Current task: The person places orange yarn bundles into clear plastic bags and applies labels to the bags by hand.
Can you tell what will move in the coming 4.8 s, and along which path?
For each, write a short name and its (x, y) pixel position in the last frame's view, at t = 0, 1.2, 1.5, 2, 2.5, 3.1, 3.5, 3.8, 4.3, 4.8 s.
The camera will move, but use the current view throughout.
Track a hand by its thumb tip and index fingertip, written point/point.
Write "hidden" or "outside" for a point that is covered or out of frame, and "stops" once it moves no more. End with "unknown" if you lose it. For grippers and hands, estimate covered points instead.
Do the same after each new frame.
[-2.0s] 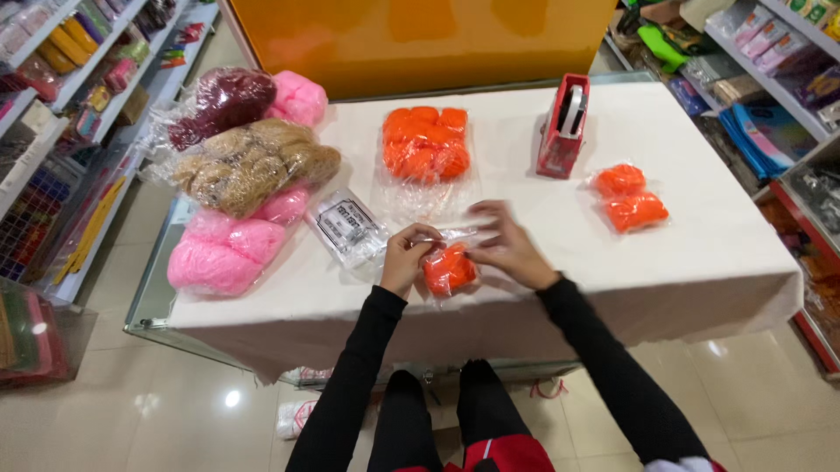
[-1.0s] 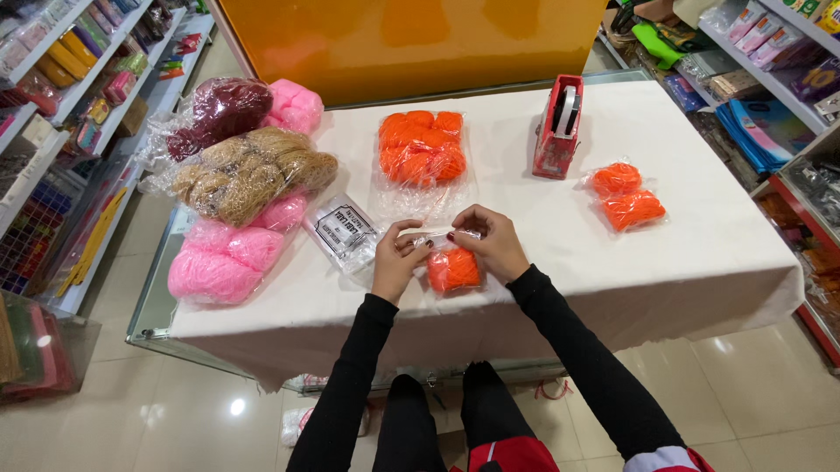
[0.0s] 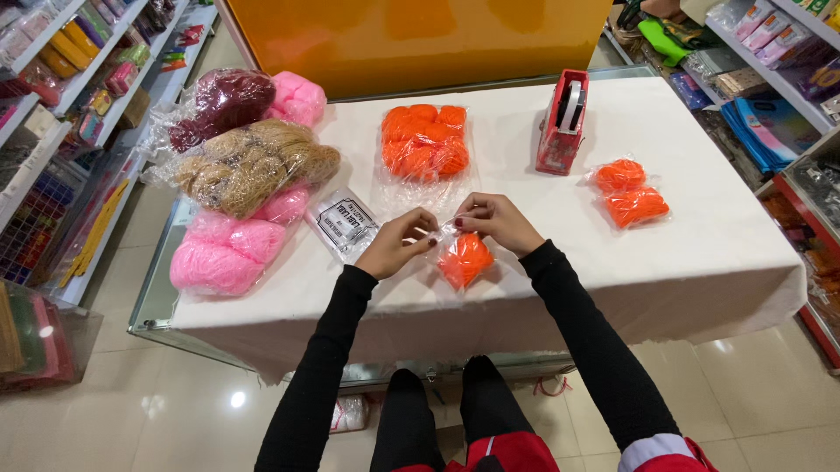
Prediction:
small clear bag of orange yarn: (462, 258) (446, 257) (448, 241) (448, 238) (449, 237) (457, 269) (457, 279) (458, 278) (456, 282) (454, 269)
left hand: (438, 242)/(440, 227) (418, 258)/(439, 233) (418, 254)/(426, 218) (421, 251)/(423, 215) (426, 251)/(421, 216) (433, 277)/(429, 234) (433, 285)/(433, 262) (432, 284)/(433, 258) (435, 281)/(432, 258) (440, 283)/(441, 236)
right hand: (457, 223)/(456, 218) (501, 200)/(500, 186) (570, 130)/(574, 134) (571, 104)/(574, 108) (558, 162)/(559, 170) (429, 254)/(423, 248) (430, 257)/(405, 237) (436, 262)/(420, 250) (435, 263)/(421, 248) (437, 258)/(436, 222)

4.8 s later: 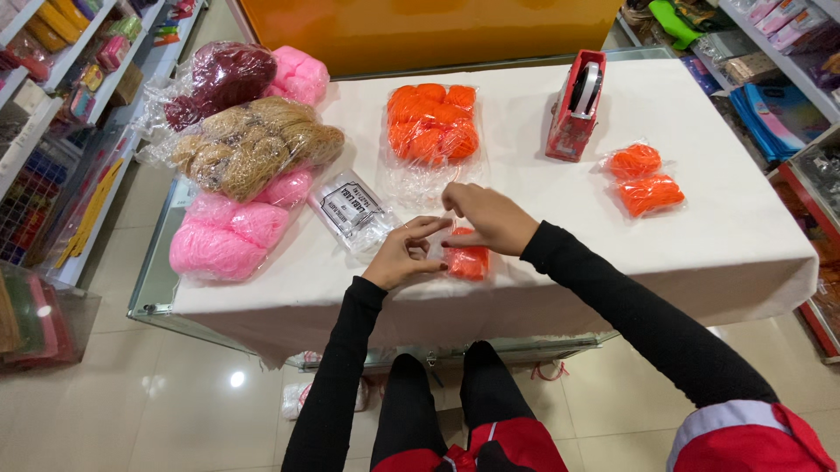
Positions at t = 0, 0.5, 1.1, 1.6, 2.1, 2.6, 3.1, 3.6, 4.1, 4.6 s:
small clear bag of orange yarn: (465, 256) (470, 259) (451, 222) (452, 251) (454, 250) (452, 236) (457, 222) (455, 248) (456, 240) (458, 249)
left hand: (450, 270)/(451, 222) (455, 274)/(451, 219) (438, 242)/(413, 218) (454, 244)/(446, 215) (450, 233)/(437, 209) (440, 220)/(423, 199) (454, 242)/(426, 206) (455, 229)/(436, 203) (452, 225)/(441, 201) (457, 239)/(448, 212)
right hand: (447, 245)/(446, 207) (451, 247)/(447, 204) (450, 247)/(470, 213) (464, 245)/(462, 203) (467, 223)/(464, 200) (463, 241)/(486, 184) (477, 211)/(471, 197) (463, 216)/(462, 217) (464, 220)/(464, 214) (463, 212)/(461, 205)

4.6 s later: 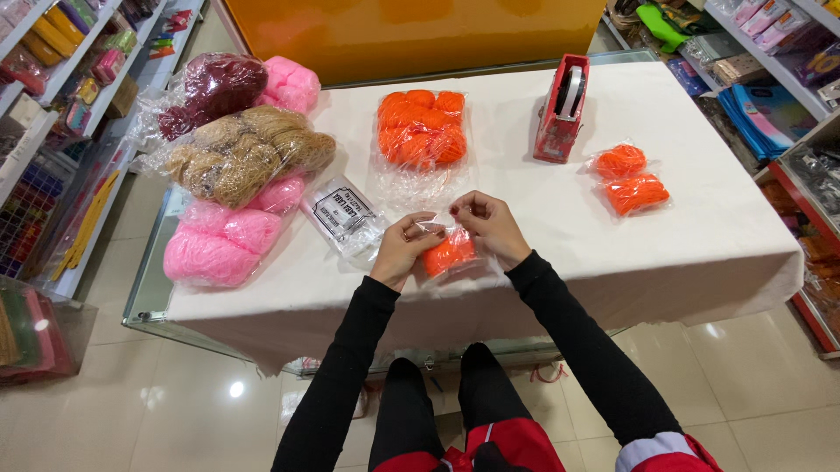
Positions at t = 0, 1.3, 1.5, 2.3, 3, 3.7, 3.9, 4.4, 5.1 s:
small clear bag of orange yarn: (448, 250) (443, 247) (437, 240) (437, 238) (436, 243) (447, 253) (441, 258) (428, 249) (423, 248)
left hand: (446, 241)/(437, 215) (440, 234)/(435, 229) (449, 250)/(436, 211) (437, 240)/(427, 207) (439, 245)/(415, 187) (431, 266)/(431, 261) (425, 272)/(432, 259) (412, 276)/(420, 271) (421, 292)/(423, 278)
right hand: (451, 214)/(449, 208) (458, 226)/(454, 224) (461, 233)/(453, 227) (453, 229)/(456, 221) (445, 237)/(438, 214) (463, 286)/(458, 219) (447, 274)/(444, 266) (444, 306)/(422, 268) (446, 299)/(433, 282)

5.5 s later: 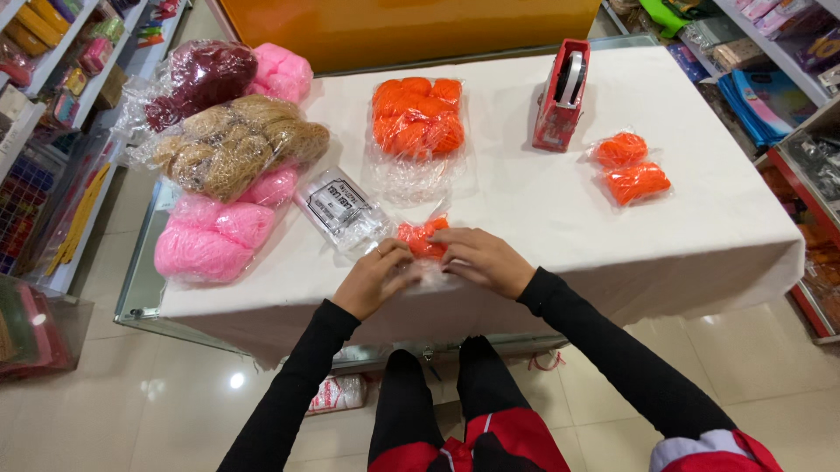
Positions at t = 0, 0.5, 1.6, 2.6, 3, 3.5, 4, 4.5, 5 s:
small clear bag of orange yarn: (423, 241) (424, 241) (426, 239) (428, 247) (422, 233) (413, 209) (417, 227) (421, 232) (424, 233)
left hand: (418, 278)/(413, 263) (420, 274)/(423, 269) (407, 250)/(415, 235) (415, 253)/(420, 239) (419, 240)/(376, 199) (406, 238)/(382, 227) (441, 224)/(420, 203) (422, 265)/(431, 256) (420, 268)/(425, 262)
right hand: (441, 269)/(443, 263) (441, 290)/(439, 269) (442, 248)/(445, 247) (436, 266)/(437, 257) (431, 259)/(433, 195) (431, 208)/(439, 178) (427, 220)/(419, 184) (450, 256)/(449, 255) (443, 276)/(426, 243)

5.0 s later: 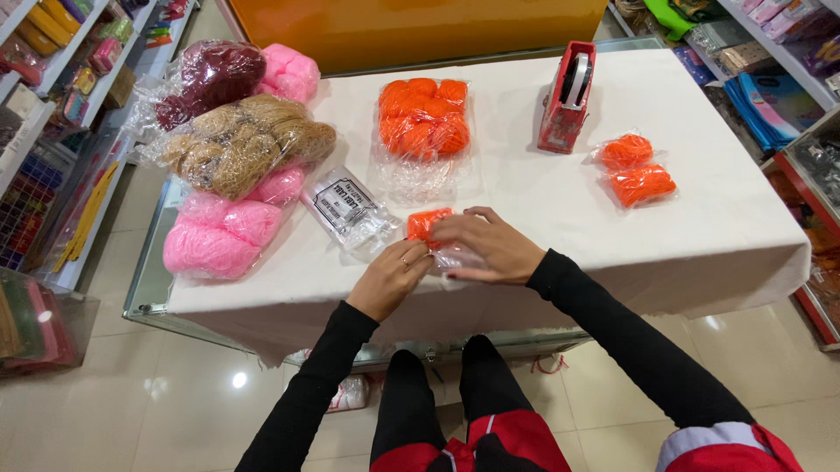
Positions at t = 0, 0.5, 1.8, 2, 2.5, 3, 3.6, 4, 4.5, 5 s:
left hand: (425, 265)/(430, 259) (421, 265)/(425, 257) (421, 243)/(426, 210) (424, 240)/(443, 230) (427, 250)/(444, 217) (430, 248)/(445, 222) (424, 249)/(447, 230) stops
right hand: (447, 273)/(431, 240) (448, 280)/(439, 253) (444, 236)/(452, 215) (451, 235)/(452, 204) (440, 205)/(432, 199) (450, 253)/(455, 223) (455, 239)/(465, 237) (560, 119)/(575, 110) (579, 106)/(582, 106) (558, 138)/(561, 145)

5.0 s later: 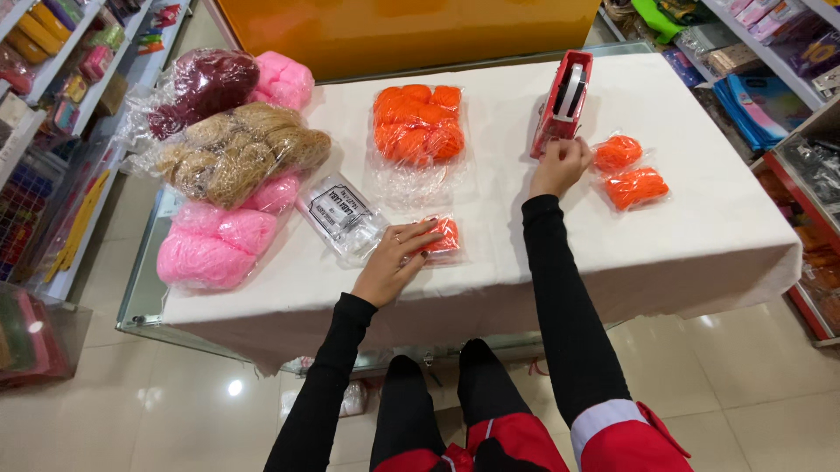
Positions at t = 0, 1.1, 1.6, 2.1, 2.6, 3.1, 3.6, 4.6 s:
small clear bag of orange yarn: (440, 237) (426, 247) (428, 246) (427, 245) (436, 237) (442, 236) (445, 238) (429, 252)
left hand: (422, 256)/(442, 237) (414, 258)/(436, 238) (414, 257)/(434, 237) (414, 258)/(436, 238) (415, 258)/(438, 236) (422, 261)/(443, 234) (432, 276)/(447, 234) (434, 277)/(444, 247)
right hand: (550, 143)/(552, 150) (432, 240)/(433, 213) (439, 251)/(433, 235) (435, 252)/(432, 240) (433, 256)/(442, 227) (432, 251)/(456, 229) (431, 250)/(455, 231) (445, 279)/(438, 276)

